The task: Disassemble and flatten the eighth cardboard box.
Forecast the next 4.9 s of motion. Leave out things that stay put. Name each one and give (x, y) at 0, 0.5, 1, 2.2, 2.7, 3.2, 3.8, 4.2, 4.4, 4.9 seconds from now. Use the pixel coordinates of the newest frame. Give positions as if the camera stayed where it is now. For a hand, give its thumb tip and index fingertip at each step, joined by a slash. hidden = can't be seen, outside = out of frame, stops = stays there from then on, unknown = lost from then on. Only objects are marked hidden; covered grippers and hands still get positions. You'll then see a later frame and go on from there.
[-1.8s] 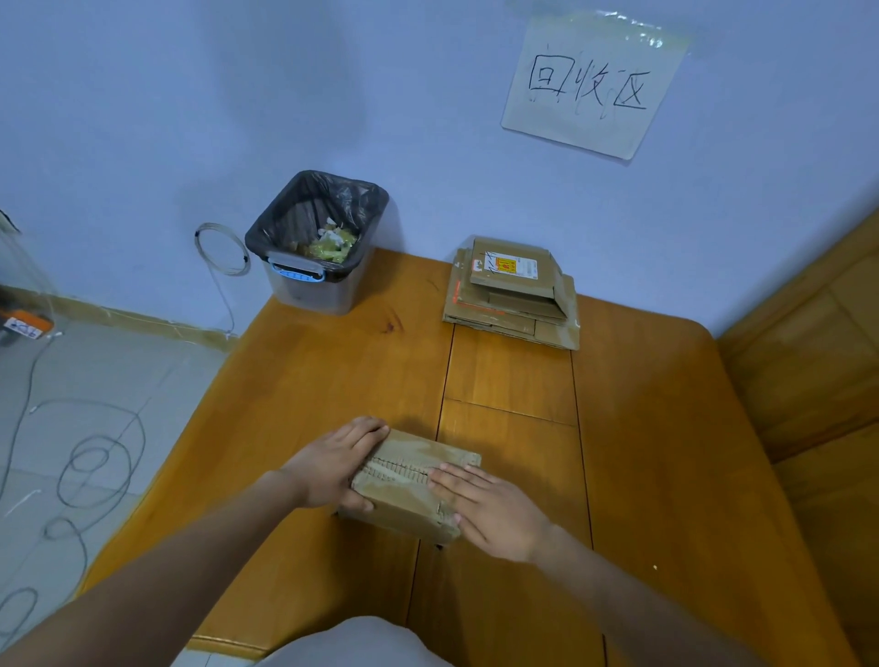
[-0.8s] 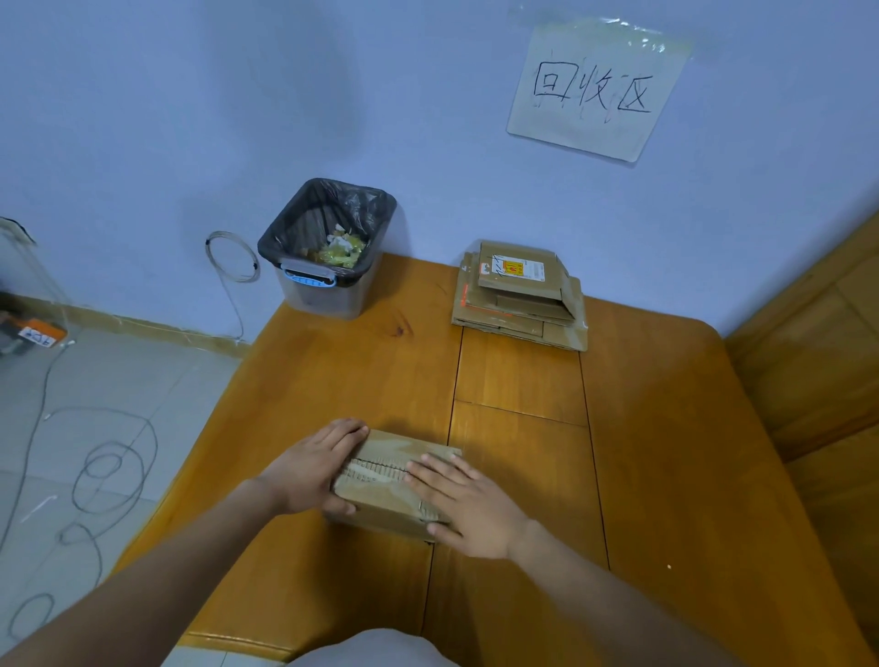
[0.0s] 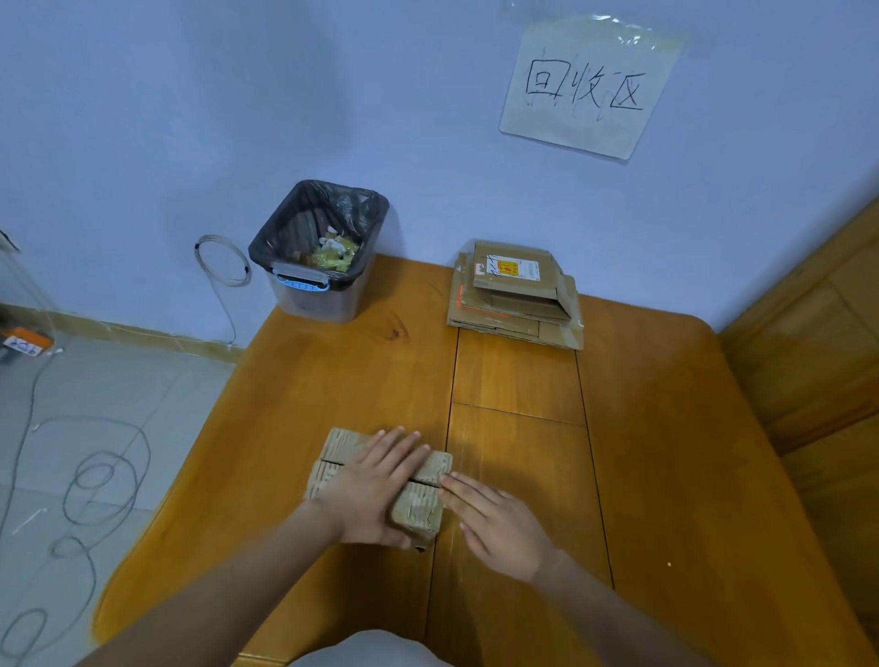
small brown cardboard box: (378, 484) (356, 467) (348, 466) (327, 443) (314, 388) (330, 323) (347, 322) stops
strip of clear packing tape: hidden (467, 491) (450, 487) (451, 450) (423, 382) (415, 289) (349, 241) (328, 249) hidden hidden
left hand: (418, 541)/(426, 440) (402, 507)/(402, 422) (396, 509)/(398, 422) (374, 477)/(380, 399) (358, 412)/(361, 343) (369, 351)/(373, 292) (381, 347)/(385, 296) stops
right hand: (460, 525)/(441, 496) (493, 530)/(478, 505) (493, 522)/(466, 493) (436, 446)/(463, 449) (409, 381)/(420, 378) (415, 302)/(419, 309) (349, 241)/(351, 239) (339, 248)/(333, 247) (333, 259)/(340, 264) (341, 240)/(343, 243)

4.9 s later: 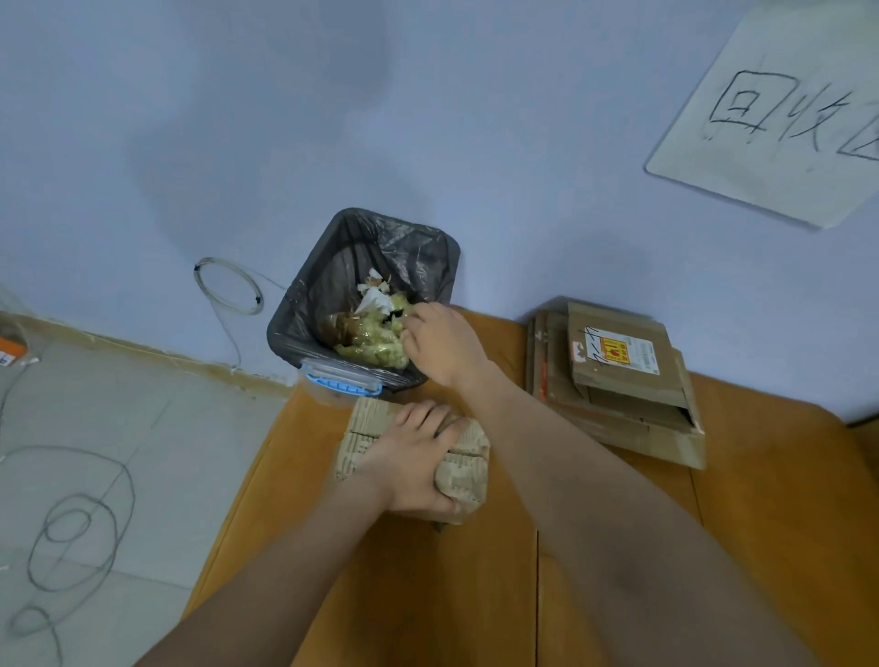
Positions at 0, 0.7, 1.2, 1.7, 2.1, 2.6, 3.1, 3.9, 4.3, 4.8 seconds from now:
small brown cardboard box: (411, 459) (408, 613) outside outside outside outside outside outside outside outside
left hand: (464, 507)/(466, 414) (480, 660)/(474, 532) outside/(493, 649) outside outside outside outside outside outside outside
right hand: (405, 329)/(404, 325) (472, 558)/(465, 519) outside/(500, 631) outside outside outside outside outside outside outside

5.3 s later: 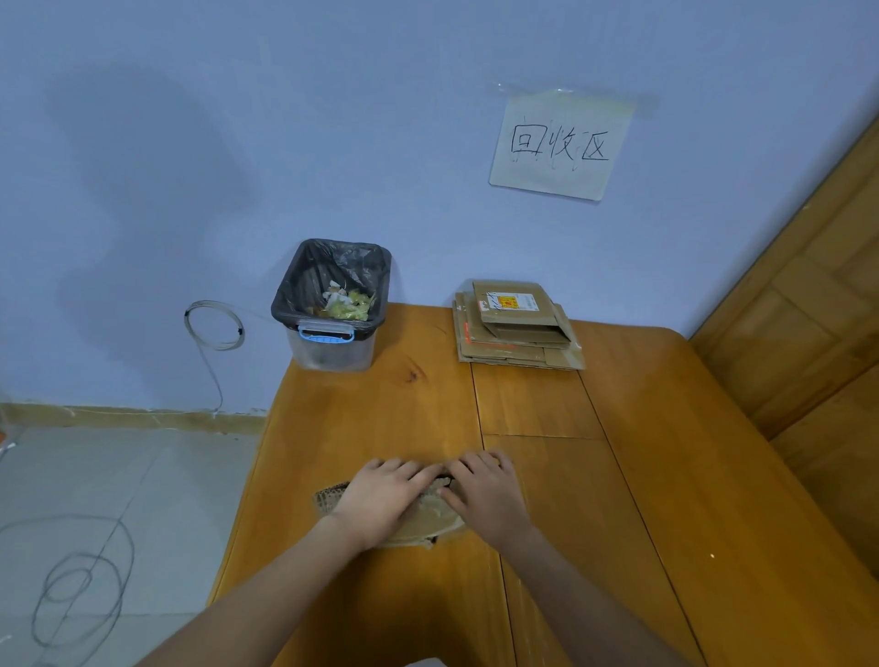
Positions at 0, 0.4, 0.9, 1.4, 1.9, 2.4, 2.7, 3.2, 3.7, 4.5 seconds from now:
small brown cardboard box: (405, 506) (413, 529) (413, 508) (412, 516) (413, 514) (412, 515) (414, 516) (430, 504) (515, 374) (615, 268)
left hand: (416, 484)/(444, 450) (420, 480)/(440, 424) (414, 517)/(411, 464) (405, 529)/(388, 496) (400, 523)/(384, 478) (384, 543)/(366, 501) (393, 553)/(379, 507) (398, 514)/(389, 487) (485, 372)/(474, 348) (601, 259)/(575, 246)
right hand: (439, 497)/(447, 480) (443, 482)/(454, 447) (446, 507)/(451, 472) (429, 517)/(438, 489) (430, 518)/(437, 488) (445, 529)/(468, 501) (447, 517)/(465, 496) (468, 497)/(484, 470) (548, 381)/(561, 346) (642, 264)/(648, 240)

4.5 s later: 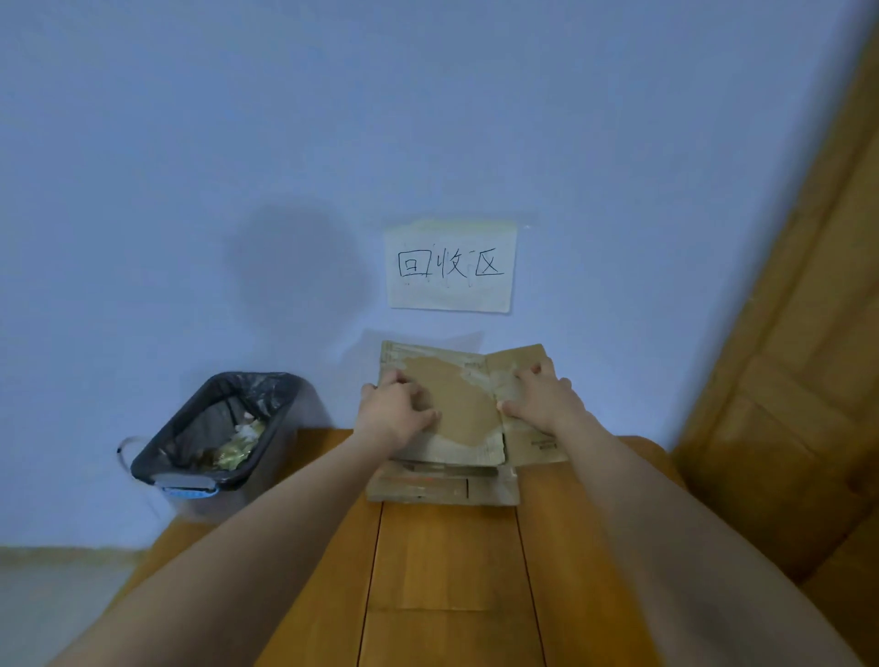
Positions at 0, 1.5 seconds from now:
small brown cardboard box: (468, 407) (438, 445)
left hand: (435, 404)/(418, 386) (428, 449)/(412, 425)
right hand: (501, 401)/(517, 368) (458, 441)/(472, 425)

